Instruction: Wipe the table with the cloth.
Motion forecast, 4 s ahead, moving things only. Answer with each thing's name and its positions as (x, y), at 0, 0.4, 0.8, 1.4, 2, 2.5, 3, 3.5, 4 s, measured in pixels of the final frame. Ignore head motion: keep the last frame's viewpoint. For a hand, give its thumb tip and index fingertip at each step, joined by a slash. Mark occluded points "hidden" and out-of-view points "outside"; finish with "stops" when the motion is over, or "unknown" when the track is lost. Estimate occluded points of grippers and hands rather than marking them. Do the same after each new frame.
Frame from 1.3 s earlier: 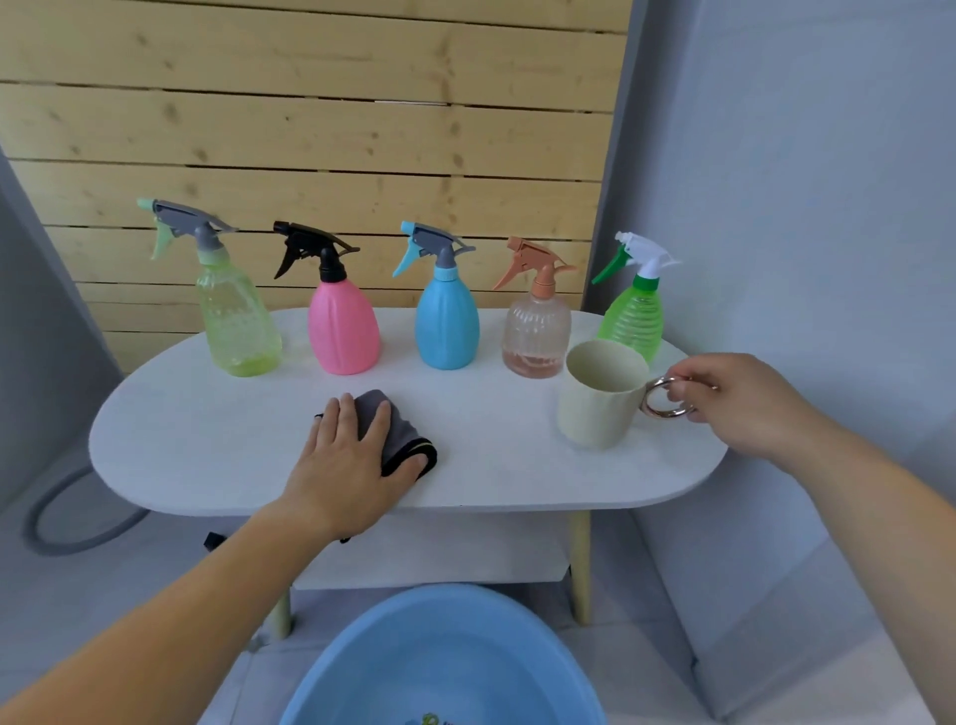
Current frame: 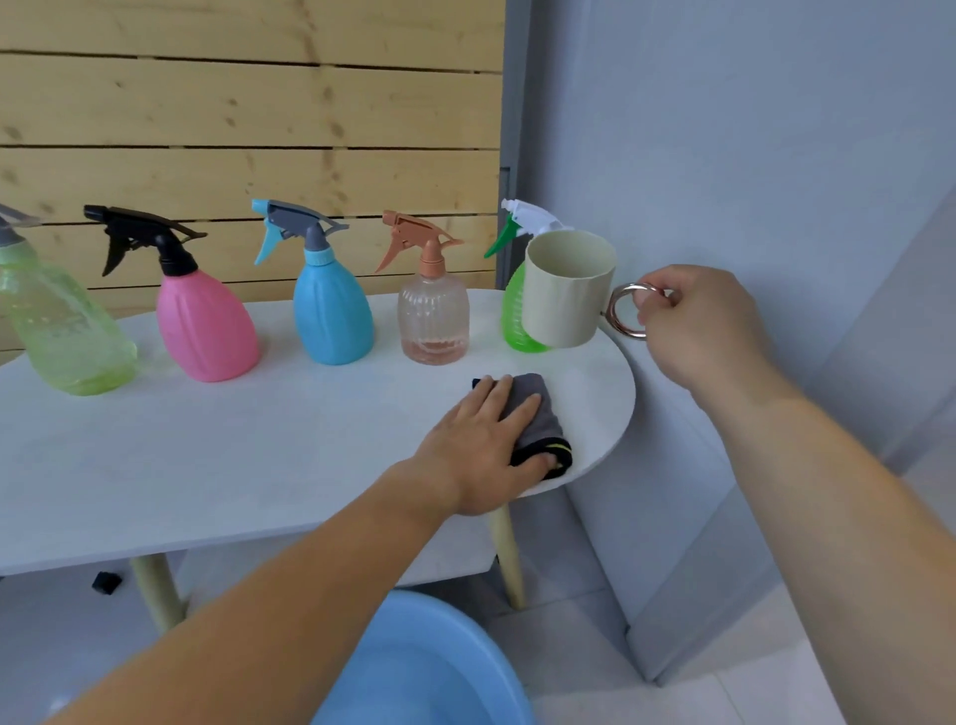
gray cloth with black trim: (529, 423) (466, 419) (554, 404) (382, 414) (275, 437) (208, 448) (211, 447) (139, 468) (11, 494)
cream mug with metal ring handle: (568, 290) (580, 301) (576, 305) (501, 377) (498, 404) (489, 407) stops
left hand: (548, 450)/(532, 385) (487, 442)/(460, 384) (580, 430)/(560, 383) (416, 447)/(402, 387) (316, 462)/(299, 429) (261, 471)/(236, 428) (264, 473)/(238, 434) (151, 459)/(158, 443) outside
right hand: (649, 286)/(632, 296) (664, 298)/(644, 306) (654, 306)/(638, 318) (566, 366)/(552, 372) (569, 387)/(550, 366) (402, 364)/(445, 336) (444, 405)/(486, 329) (209, 426)/(206, 421) (12, 519)/(25, 485)

